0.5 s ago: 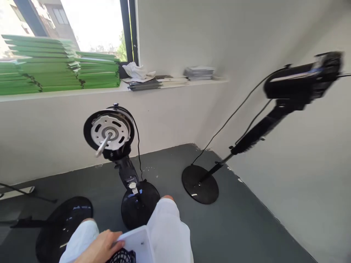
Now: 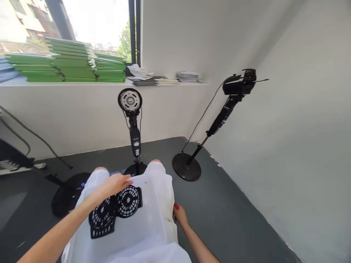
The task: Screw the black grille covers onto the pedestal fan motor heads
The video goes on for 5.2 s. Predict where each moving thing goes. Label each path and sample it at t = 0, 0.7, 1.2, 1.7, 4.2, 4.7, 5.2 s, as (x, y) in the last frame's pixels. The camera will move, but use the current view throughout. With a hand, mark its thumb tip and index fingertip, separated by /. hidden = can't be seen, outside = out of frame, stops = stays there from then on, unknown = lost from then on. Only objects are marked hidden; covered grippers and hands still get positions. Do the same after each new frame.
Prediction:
translucent white plastic bin: (125, 223) (128, 190) (120, 158) stops
black round grille cover: (103, 216) (103, 216) (118, 223) (122, 198) (128, 184) (144, 158) (156, 132)
red-handled screwdriver: hidden (151, 187) (139, 188) (140, 177) hidden hidden hidden
left hand: (132, 180)/(130, 181) (119, 167)/(122, 169) (119, 209)/(118, 179) (105, 171)/(107, 172) (108, 161)/(107, 164) (121, 140)/(115, 145) (126, 119)/(123, 112)

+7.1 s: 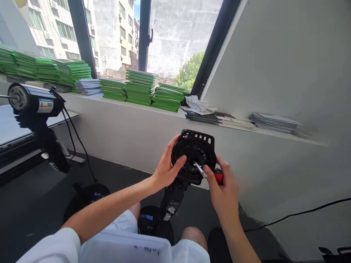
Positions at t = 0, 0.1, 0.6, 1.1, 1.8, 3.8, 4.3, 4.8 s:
red-handled screwdriver: (218, 177) (219, 178) (225, 187) (215, 172) (216, 174) (227, 247) outside outside
left hand: (184, 154)/(179, 134) (183, 158)/(178, 137) (177, 158)/(178, 140) (179, 156)/(176, 139) (187, 151)/(182, 134) (128, 181)/(133, 166) outside outside
right hand: (205, 165)/(209, 154) (207, 166)/(210, 155) (209, 172)/(217, 159) (203, 164)/(207, 151) (207, 164)/(204, 155) (203, 220)/(202, 214) (135, 258)/(129, 243) (136, 256)/(133, 250)

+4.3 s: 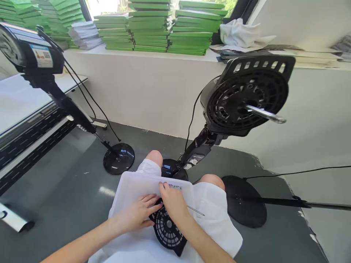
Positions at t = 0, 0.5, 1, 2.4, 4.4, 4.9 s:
red-handled screwdriver: (185, 205) (186, 206) (191, 213) (165, 207) (334, 147) (305, 124)
small metal screw: hidden hidden hidden (157, 197) (297, 121) (269, 107)
left hand: (152, 224)/(162, 205) (151, 222)/(158, 208) (153, 220)/(159, 211) (154, 193)/(156, 199) (227, 96)/(225, 68) (247, 82)/(248, 56)
right hand: (167, 194)/(161, 185) (167, 193)/(164, 189) (176, 197)/(168, 186) (162, 198)/(159, 202) (301, 123)/(296, 126) (275, 104)/(268, 113)

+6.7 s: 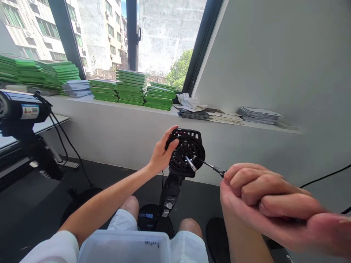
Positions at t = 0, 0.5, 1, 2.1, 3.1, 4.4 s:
red-handled screwdriver: (225, 175) hidden hidden (239, 195) (241, 186) (238, 178)
small metal screw: (196, 158) hidden hidden (198, 165) (196, 160) (197, 159)

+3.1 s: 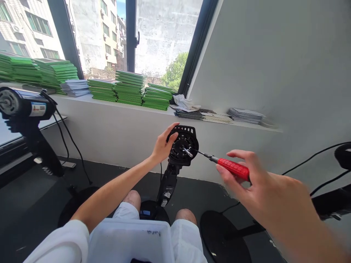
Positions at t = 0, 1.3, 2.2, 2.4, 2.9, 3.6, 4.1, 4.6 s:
red-handled screwdriver: (226, 165) (224, 161) (227, 161) (228, 161) (228, 160) (228, 158) (227, 164) (238, 233)
left hand: (178, 132)/(179, 124) (177, 132)/(178, 124) (177, 132)/(179, 123) (178, 131)/(179, 123) (177, 131)/(179, 124) (177, 131)/(178, 123) (176, 131)/(177, 121) (132, 244)/(140, 238)
right hand: (222, 167)/(232, 165) (220, 163)/(227, 152) unknown

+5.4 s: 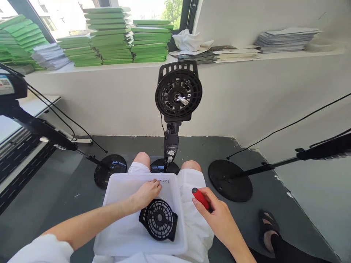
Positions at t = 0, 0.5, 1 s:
red-handled screwdriver: (202, 199) (191, 198) (189, 199)
left hand: (152, 192)/(159, 191) (158, 194)/(162, 191) (170, 203)/(168, 202)
right hand: (193, 197)/(196, 200) (183, 195)/(186, 198) (182, 198)/(184, 199)

